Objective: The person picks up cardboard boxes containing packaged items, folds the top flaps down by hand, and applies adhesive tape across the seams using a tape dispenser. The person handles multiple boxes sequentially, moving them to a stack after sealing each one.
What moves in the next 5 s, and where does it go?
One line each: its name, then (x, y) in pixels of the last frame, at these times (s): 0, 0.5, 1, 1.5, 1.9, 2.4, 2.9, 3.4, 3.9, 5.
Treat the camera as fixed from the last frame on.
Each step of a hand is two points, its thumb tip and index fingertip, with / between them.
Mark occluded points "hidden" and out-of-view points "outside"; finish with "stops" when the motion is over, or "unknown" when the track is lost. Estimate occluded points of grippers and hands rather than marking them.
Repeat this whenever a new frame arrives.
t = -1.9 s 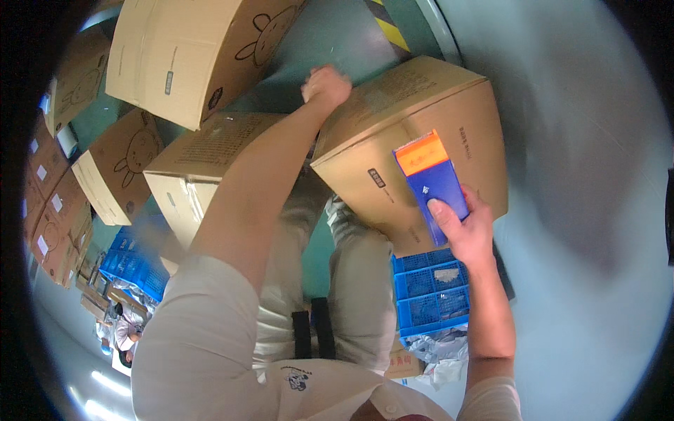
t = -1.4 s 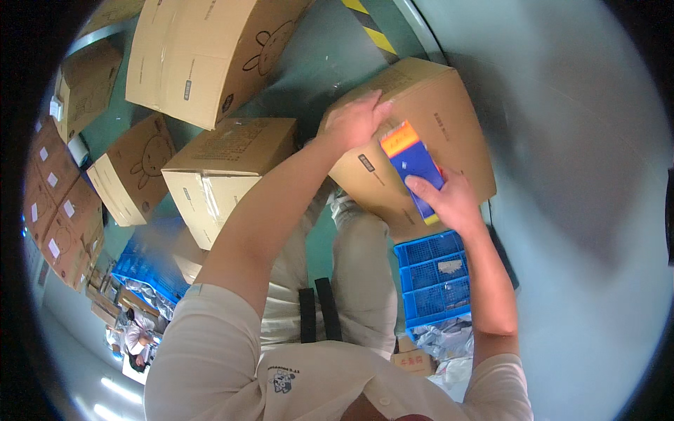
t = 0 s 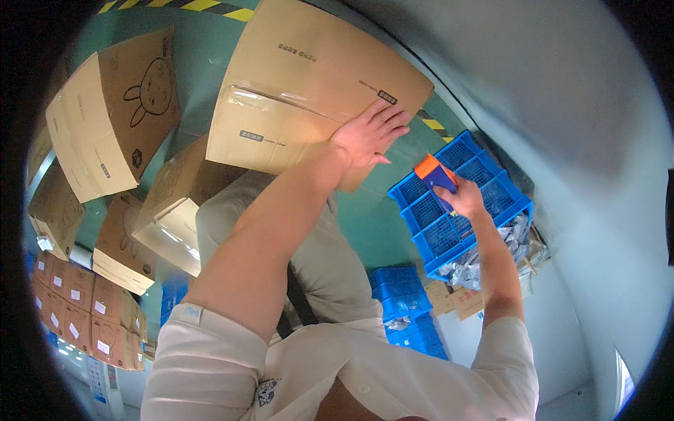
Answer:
blue and orange tape dispenser: (438, 182) (448, 181) (416, 217) (388, 246) (415, 238) (283, 383) (307, 389) (280, 378) (161, 294) (122, 309)
left hand: (388, 157)/(406, 124) (387, 165)/(408, 141) (396, 152)/(404, 138) (350, 201)/(354, 192) (204, 295)/(204, 287) (287, 387)/(289, 356) (310, 396)/(305, 378) (282, 381)/(282, 367) (261, 351)/(265, 343) (211, 347)/(215, 341)
right hand: (435, 189)/(449, 184) (445, 188)/(454, 183) (402, 125)/(395, 127) (380, 239)/(398, 243) (399, 233)/(424, 217) (260, 388)/(261, 373) (307, 388)/(298, 371) (281, 377)/(277, 362) (165, 296)/(155, 277) (123, 309)/(109, 296)

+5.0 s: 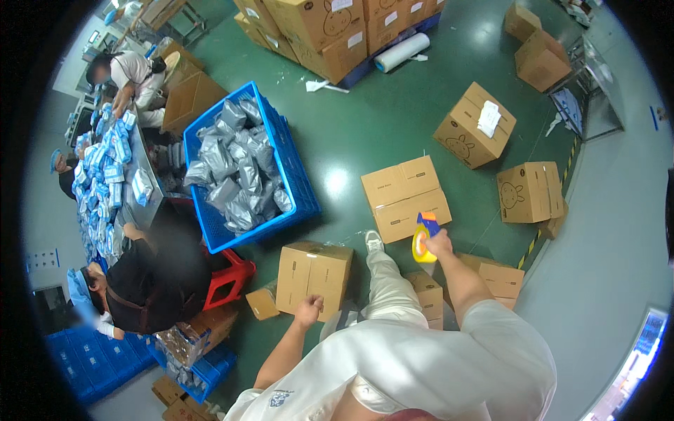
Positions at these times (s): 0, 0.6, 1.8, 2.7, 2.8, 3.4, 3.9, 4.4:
blue and orange tape dispenser: (425, 239) (415, 182) (397, 143) outside stops
left hand: (322, 298)/(322, 301) (323, 326)/(322, 330) (274, 197)/(275, 201) (279, 84)/(278, 93) (285, 75)/(284, 83) (310, 67)/(307, 71) (351, 91)/(348, 90) (421, 169)/(430, 161)
right hand: (424, 239)/(440, 233) (415, 196)/(426, 186) (397, 130)/(405, 135) outside outside (374, 178)/(373, 188) (342, 209)/(336, 216) (393, 237)/(384, 254)

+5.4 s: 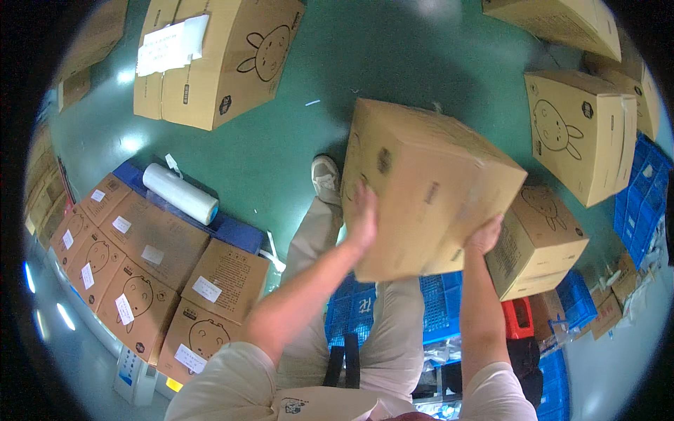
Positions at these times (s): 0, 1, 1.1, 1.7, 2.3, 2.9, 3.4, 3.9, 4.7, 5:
cardboard box with rabbit print: (427, 189) (399, 257) (392, 270) hidden hidden hidden hidden (56, 265) (104, 313) (116, 317)
left hand: (371, 195)/(376, 187) (256, 219)/(280, 219) (236, 232)/(265, 229) unknown
right hand: (500, 215)/(492, 214) (525, 237)/(514, 222) (527, 241)/(516, 224) unknown

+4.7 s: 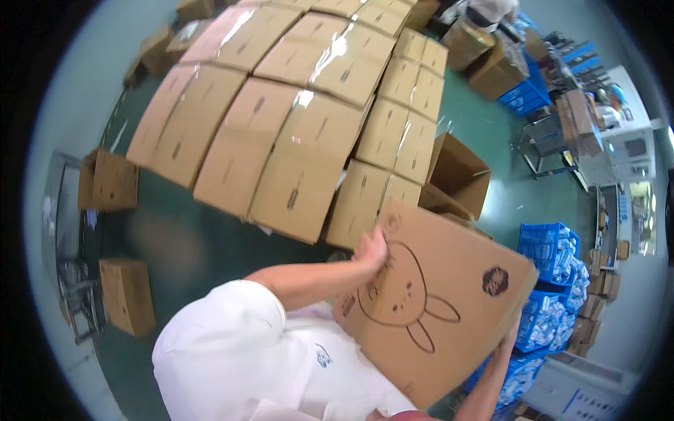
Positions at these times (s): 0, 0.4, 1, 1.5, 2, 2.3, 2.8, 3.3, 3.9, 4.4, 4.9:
cardboard box with rabbit print: (434, 300) (445, 255) (387, 215) (392, 212) (401, 201) (401, 201) (401, 201) (401, 201) hidden hidden hidden
left hand: (380, 235)/(372, 248) (348, 261)/(361, 258) (345, 250)/(352, 239) (346, 252)/(341, 255) (278, 319)/(279, 322) (199, 318)/(202, 319) (154, 294)/(158, 297) (116, 226)/(118, 232) (122, 90)/(123, 94) (129, 76)/(129, 79) (145, 53)/(141, 54)
right hand: (517, 320)/(510, 309) (504, 187)/(496, 199) (402, 147)/(413, 148) (403, 144)/(411, 146) (431, 180)/(440, 169) (299, 187)/(303, 181) (109, 204)/(116, 197) (120, 120)/(127, 116) (174, 98)/(178, 103) (145, 93)/(143, 96) (126, 111)/(123, 116)

